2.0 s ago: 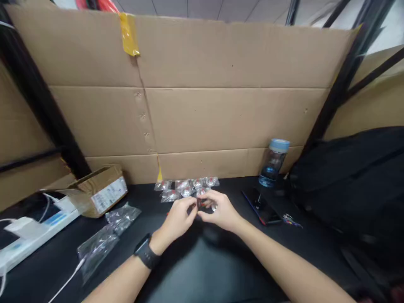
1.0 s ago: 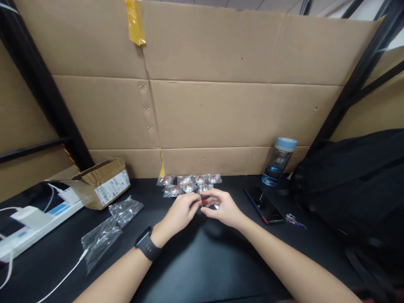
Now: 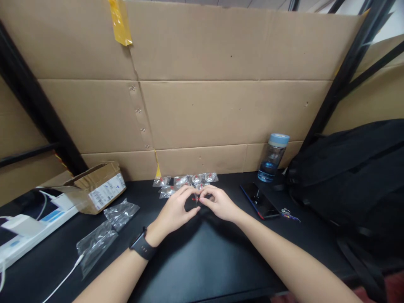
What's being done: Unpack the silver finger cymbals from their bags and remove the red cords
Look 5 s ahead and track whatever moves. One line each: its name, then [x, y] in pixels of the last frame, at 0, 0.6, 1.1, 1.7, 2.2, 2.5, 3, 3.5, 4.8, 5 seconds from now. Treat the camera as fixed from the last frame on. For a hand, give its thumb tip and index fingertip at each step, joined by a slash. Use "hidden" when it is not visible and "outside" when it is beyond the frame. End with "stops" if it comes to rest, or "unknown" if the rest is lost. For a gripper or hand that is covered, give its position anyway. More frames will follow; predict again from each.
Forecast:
silver finger cymbal: [197, 200] [205, 215] stops
silver finger cymbal: hidden hidden [216, 202] [215, 202] [212, 203] [210, 203] [205, 196] [201, 196] stops
left hand: [198, 206]/[200, 195] [185, 214]/[188, 209] [183, 212]/[187, 214] [186, 213]/[191, 212] [186, 206]/[193, 209] [193, 213]/[192, 209] [189, 213]/[189, 216] [197, 201]/[196, 202] [195, 198]/[196, 196] [194, 199]/[195, 199]
right hand: [200, 199]/[201, 201] [206, 208]/[206, 208] [221, 207]/[212, 204] [217, 210]/[210, 201] [212, 212]/[210, 203] [211, 212]/[208, 204] [207, 204]/[203, 197] [200, 207]/[198, 196] [199, 204]/[200, 195] [198, 204]/[199, 196]

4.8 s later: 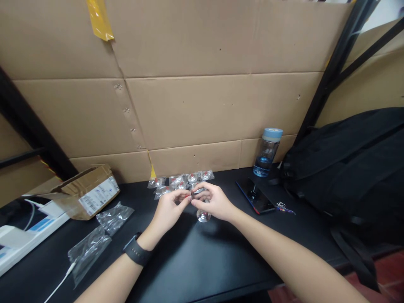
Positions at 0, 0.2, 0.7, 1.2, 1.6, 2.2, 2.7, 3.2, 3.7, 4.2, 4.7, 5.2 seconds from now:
left hand: [190, 198]/[191, 196] [189, 198]/[190, 199] [189, 202]/[191, 204] [191, 199]/[191, 199] [193, 199]/[193, 200] [191, 197]/[190, 198] [189, 198]/[191, 196] [190, 199]/[191, 198] [193, 199]/[193, 197] [194, 197]/[196, 197] [191, 198]/[186, 192] [191, 199]/[190, 192]
right hand: [192, 203]/[194, 194] [192, 204]/[193, 195] [195, 209]/[191, 198] [194, 199]/[194, 196] [198, 199]/[195, 204] [193, 201]/[193, 191] [192, 201]/[189, 189] [192, 202]/[188, 192] [192, 201]/[189, 192] [194, 199]/[191, 190] [193, 199]/[193, 193] [193, 200]/[190, 200]

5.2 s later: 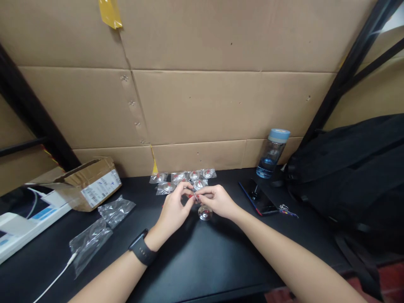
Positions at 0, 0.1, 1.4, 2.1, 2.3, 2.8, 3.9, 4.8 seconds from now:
silver finger cymbal: [194, 196] [194, 195] [193, 202] [197, 210] [197, 210] [197, 206] [193, 207] [194, 209]
left hand: [194, 197]/[193, 190] [192, 195]/[191, 189] [195, 201]/[199, 201] [196, 209]/[198, 212] [195, 210]/[198, 212] [194, 204]/[196, 207] [185, 208]/[187, 209] [191, 218]/[196, 204]
right hand: [196, 198]/[193, 198] [195, 199]/[192, 196] [201, 201]/[200, 204] [202, 211]/[199, 206] [202, 211]/[199, 207] [206, 196]/[198, 193] [207, 193]/[201, 192] [216, 215]/[202, 205]

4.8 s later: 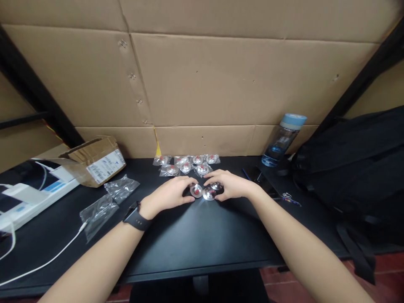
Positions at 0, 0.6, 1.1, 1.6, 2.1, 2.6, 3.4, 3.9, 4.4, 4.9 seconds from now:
silver finger cymbal: [208, 194] [208, 194] [208, 194] [208, 194] [211, 195] [213, 187] [205, 177] [204, 178] [205, 170] [212, 168]
silver finger cymbal: [196, 191] [196, 191] [196, 191] [196, 191] [197, 189] [203, 184] [200, 175] [201, 179] [205, 179] [213, 177]
clear plastic bag: [122, 188] [122, 188] [121, 187] [153, 175] [153, 175] [153, 175] [153, 175] [153, 175] [159, 169] [194, 175]
left hand: [193, 199]/[199, 187] [174, 179]/[180, 166] [135, 178]/[132, 179] [191, 183]/[200, 181] [199, 193]/[203, 187] [200, 191]/[203, 185] [201, 183]/[197, 174] [204, 185]/[200, 173] [150, 179]/[149, 177] [198, 199]/[201, 193]
right hand: [218, 198]/[205, 188] [211, 192]/[209, 194] [212, 192]/[211, 195] [211, 192]/[210, 193] [212, 191]/[210, 193] [214, 183]/[211, 186] [201, 178]/[204, 179] [205, 187]/[199, 176] [206, 185]/[202, 175] [210, 184]/[208, 172]

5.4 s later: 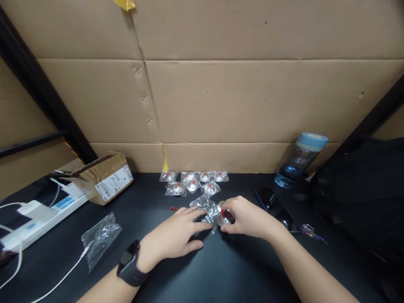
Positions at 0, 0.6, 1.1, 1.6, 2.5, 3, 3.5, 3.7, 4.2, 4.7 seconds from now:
silver finger cymbal: [223, 215] [217, 219] [208, 216] [201, 207] [201, 205] [200, 204] [201, 202] [201, 202] [205, 206] [206, 213]
silver finger cymbal: [222, 215] [217, 220] [208, 217] [201, 207] [201, 205] [201, 204] [201, 202] [201, 202] [205, 206] [206, 213]
left hand: [199, 245]/[214, 227] [201, 249]/[216, 229] [200, 250]/[214, 230] [194, 249]/[212, 232] [196, 219]/[198, 221] [198, 225]/[201, 220] [198, 223]/[201, 219] [197, 223]/[201, 218] [202, 213]/[197, 219] [199, 213]/[195, 223]
right hand: [224, 229]/[227, 222] [219, 227]/[216, 219] [213, 223]/[213, 216] [209, 212]/[215, 210] [218, 222]/[201, 221] [218, 220]/[203, 219] [215, 213]/[205, 214] [214, 210]/[213, 213] [215, 207]/[212, 210] [217, 209]/[211, 204]

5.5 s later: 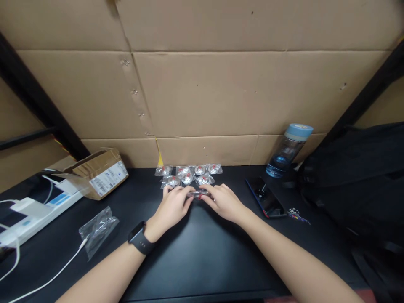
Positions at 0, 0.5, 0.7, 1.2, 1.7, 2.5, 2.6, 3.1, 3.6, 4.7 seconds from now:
silver finger cymbal: hidden [218, 197] [218, 197] [217, 198] [219, 188] [200, 197] [200, 197] [198, 199] stops
clear plastic bag: [198, 194] [191, 189] stops
clear plastic bag: [98, 230] [98, 230] [102, 230] [211, 226] [210, 221] stops
red cord: hidden [173, 213] [173, 213] [173, 213] [180, 208] [194, 200] stops
left hand: [192, 197]/[195, 194] [112, 201]/[107, 195] [114, 250]/[117, 232] [219, 265]/[221, 237] [173, 214]/[175, 215] [198, 200]/[193, 201] [199, 202]/[195, 202] [198, 202]/[195, 200] [196, 201]/[196, 199] [193, 200]/[195, 201]
right hand: [204, 196]/[200, 188] [223, 205]/[213, 195] [223, 205]/[213, 197] [222, 207]/[215, 197] [221, 197]/[216, 186] [203, 206]/[200, 192] [203, 206]/[199, 192] [203, 209]/[198, 196] [200, 210]/[197, 193] [199, 200]/[199, 202]

